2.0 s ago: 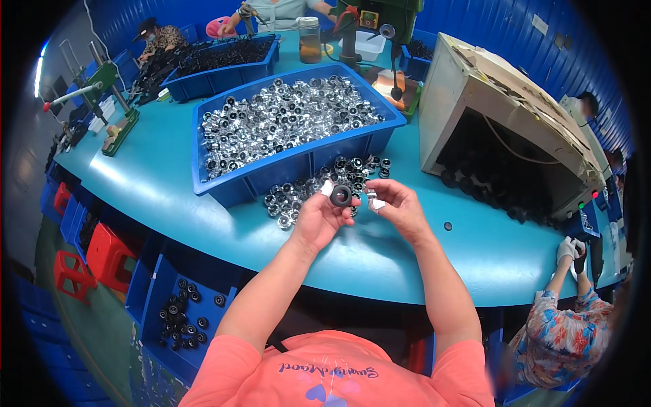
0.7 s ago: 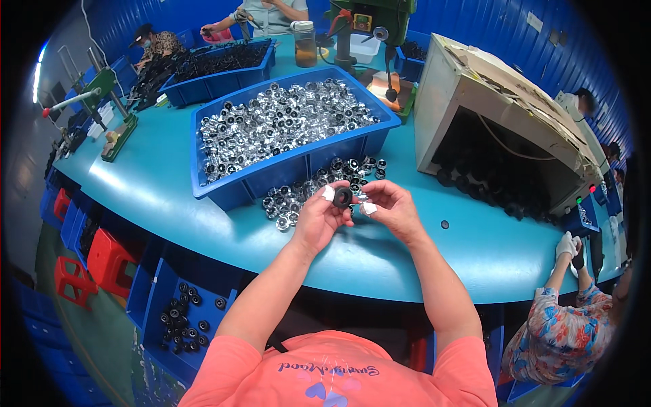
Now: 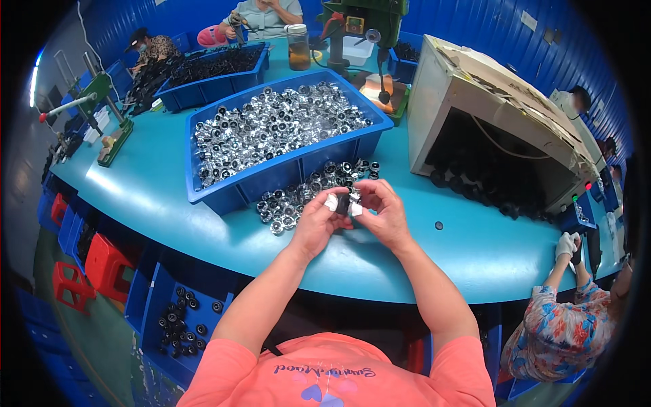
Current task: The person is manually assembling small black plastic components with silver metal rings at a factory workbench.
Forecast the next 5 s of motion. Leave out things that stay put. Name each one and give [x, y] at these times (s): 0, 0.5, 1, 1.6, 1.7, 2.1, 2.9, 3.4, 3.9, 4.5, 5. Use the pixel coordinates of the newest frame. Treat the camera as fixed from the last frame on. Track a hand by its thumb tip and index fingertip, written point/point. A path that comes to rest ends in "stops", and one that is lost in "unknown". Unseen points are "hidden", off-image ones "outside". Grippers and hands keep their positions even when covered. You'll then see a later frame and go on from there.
silver metal hub: [354, 199] [362, 189] [348, 205] [344, 206] [348, 203] [340, 208] [339, 206] [338, 207] [342, 199] stops
left hand: [332, 197]/[344, 191] [331, 201]/[343, 190] [329, 196]/[343, 189] [343, 204]/[345, 194] [341, 203]/[343, 194] [339, 204]/[343, 196] [338, 203]/[343, 192] [338, 205]/[343, 190] [349, 215]/[343, 182] [349, 216]/[342, 187] [354, 218]/[352, 195]
right hand: [355, 208]/[358, 192] [364, 201]/[370, 192] [353, 213]/[351, 195] [350, 213]/[349, 195] [352, 211]/[350, 192] [343, 219]/[342, 204] [351, 215]/[347, 199] [350, 212]/[347, 197] [357, 209]/[348, 194] [350, 209]/[350, 197] [355, 197]/[345, 203]

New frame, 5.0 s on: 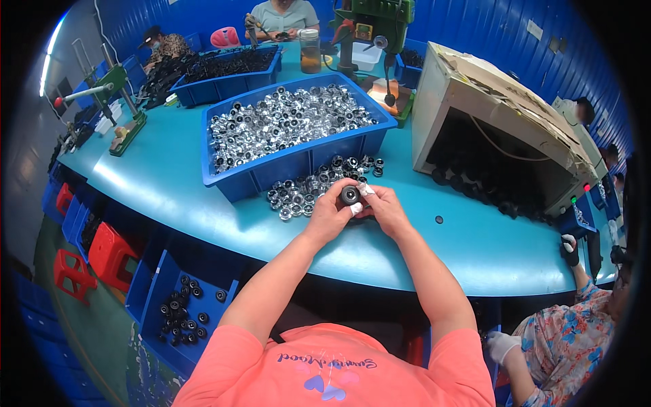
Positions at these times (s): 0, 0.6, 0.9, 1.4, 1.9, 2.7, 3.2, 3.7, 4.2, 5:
black rubber ring: [350, 194] [177, 302] hidden hidden hidden hidden hidden hidden hidden hidden
silver metal hub: [350, 194] [177, 302] hidden hidden hidden hidden hidden hidden hidden hidden
black rubber ring: hidden [445, 173] [427, 177] [348, 193] stops
silver metal hub: hidden hidden hidden [378, 171] [377, 183] [366, 180] [364, 193] [354, 193] [358, 190] [352, 192]
left hand: [358, 208]/[357, 187] [178, 309]/[175, 288] [259, 253]/[262, 231] [336, 182]/[353, 180] [336, 183]/[354, 179] [331, 181]/[351, 179] [329, 181]/[349, 179] [338, 188]/[350, 179] stops
right hand: [360, 188]/[350, 195] [439, 179]/[444, 167] [418, 187]/[426, 170] [381, 176]/[380, 164] [372, 188]/[373, 179] [370, 189]/[366, 172] [363, 197]/[359, 178] [354, 203]/[356, 185] [356, 199]/[360, 181] [352, 202]/[353, 185]

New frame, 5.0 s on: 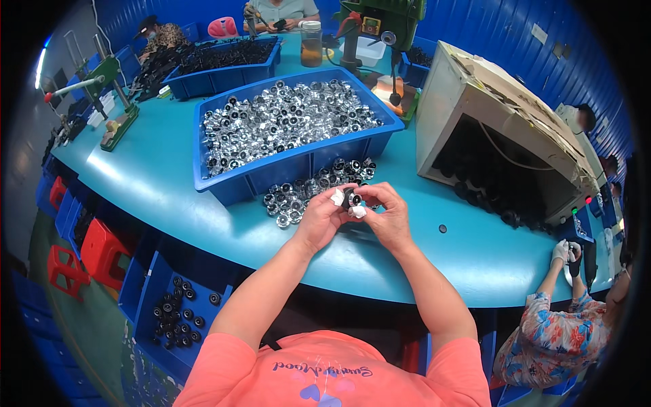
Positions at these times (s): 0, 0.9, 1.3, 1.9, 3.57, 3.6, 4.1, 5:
left hand: [340, 195]/[354, 187] [362, 215]/[352, 191] [356, 208]/[351, 183] [347, 199]/[352, 188] [342, 198]/[346, 182] [343, 199]/[346, 182] [359, 216]/[358, 187] [366, 220]/[352, 198]
right hand: [354, 210]/[356, 192] [350, 213]/[352, 198] [353, 209]/[359, 193] [360, 207]/[356, 188] [356, 208]/[347, 194] [356, 207]/[347, 194] [356, 207]/[353, 193] [456, 202]/[461, 187]

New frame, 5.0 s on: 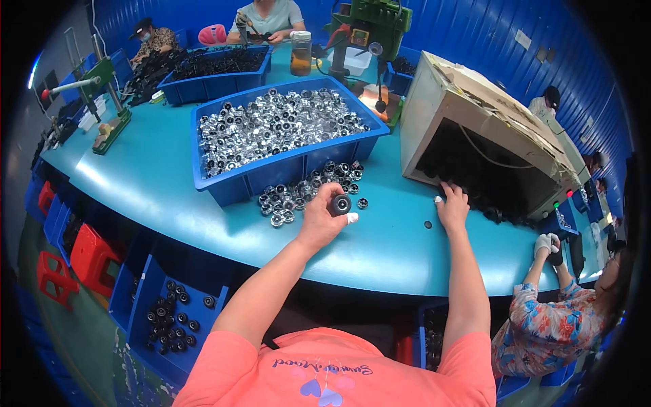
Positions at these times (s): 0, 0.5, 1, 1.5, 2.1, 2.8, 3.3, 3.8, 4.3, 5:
black rubber ring: [340, 205] [342, 224] [337, 231] [318, 223] [303, 229] hidden hidden hidden hidden hidden
silver metal hub: [341, 205] [343, 225] [337, 231] [318, 223] [303, 229] hidden hidden hidden hidden hidden
black rubber ring: hidden [436, 197] [437, 198] [438, 198] [439, 197] [359, 196] [336, 197] stops
left hand: [355, 217]/[342, 197] [351, 234]/[350, 212] [348, 247]/[343, 217] [304, 217]/[332, 220] [282, 225]/[308, 226] [310, 219]/[322, 210] [325, 192]/[341, 186] stops
right hand: [439, 201]/[443, 187] [434, 202]/[439, 190] [433, 202]/[438, 193] [434, 202]/[439, 192] [434, 202]/[440, 189] [361, 209]/[367, 175] [364, 210]/[365, 193] [358, 209]/[358, 194] [353, 210]/[354, 192] [363, 203]/[360, 186]

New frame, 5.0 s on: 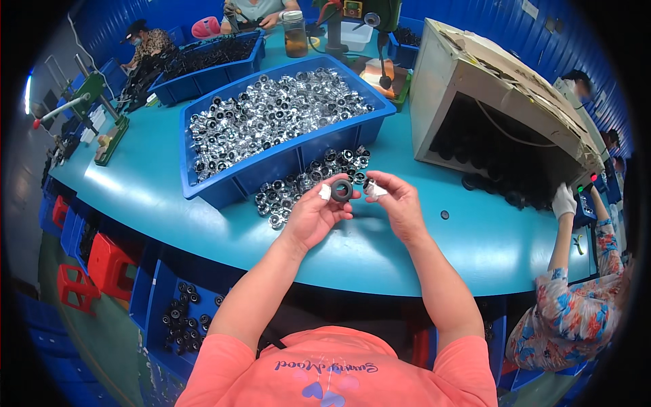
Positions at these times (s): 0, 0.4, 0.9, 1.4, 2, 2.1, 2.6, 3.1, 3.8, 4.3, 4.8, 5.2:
black rubber ring: [342, 190] [348, 196] [349, 196] [344, 194] [340, 196] [339, 197] [343, 199] [345, 198] [343, 197] [348, 195] [352, 198] [175, 279]
silver metal hub: [370, 186] [357, 201] [351, 197] [353, 195] [353, 197] [347, 202] [346, 205] [348, 203] [346, 202] [350, 195] [352, 197] [175, 279]
left hand: [327, 186]/[345, 177] [356, 208]/[351, 183] [357, 209]/[351, 184] [340, 197]/[348, 179] [343, 197]/[347, 184] [343, 200]/[349, 186] [347, 201]/[350, 190] [344, 200]/[351, 189] [343, 198]/[350, 187] [353, 212]/[351, 181] [355, 216]/[351, 187] [180, 282]/[169, 264]
right hand: [372, 195]/[367, 176] [357, 208]/[352, 187] [356, 210]/[348, 188] [355, 205]/[357, 188] [355, 202]/[351, 185] [353, 205]/[346, 190] [353, 210]/[346, 197] [356, 208]/[349, 193] [356, 206]/[350, 190] [359, 202]/[352, 187] [361, 196]/[354, 186] [387, 169]/[382, 159]

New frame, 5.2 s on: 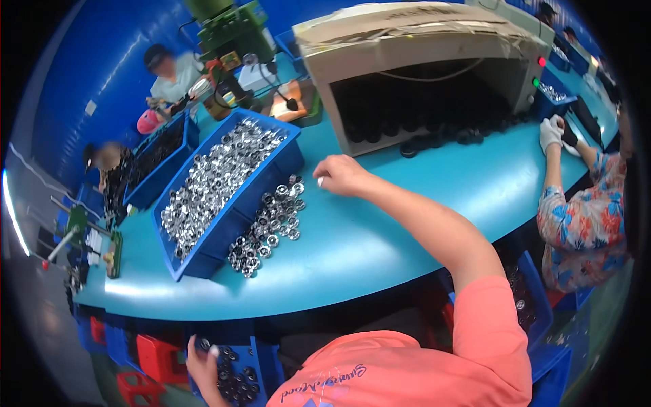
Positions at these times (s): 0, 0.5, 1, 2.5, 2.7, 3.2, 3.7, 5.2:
silver metal hub: hidden hidden hidden hidden hidden [309, 214] [300, 211] [289, 232]
left hand: [207, 347]/[192, 336] [246, 285]/[238, 271] [248, 285]/[248, 279] [268, 241]/[281, 222] [272, 240]/[285, 222] [274, 239]/[286, 222] [266, 234]/[280, 221] [283, 237]/[281, 223]
right hand: [322, 183]/[316, 176] [301, 149]/[291, 136] [293, 137]/[294, 137] [306, 190]/[298, 177] [302, 199]/[298, 191] [309, 212]/[304, 207] [297, 211]/[293, 206] [292, 235]/[282, 221]

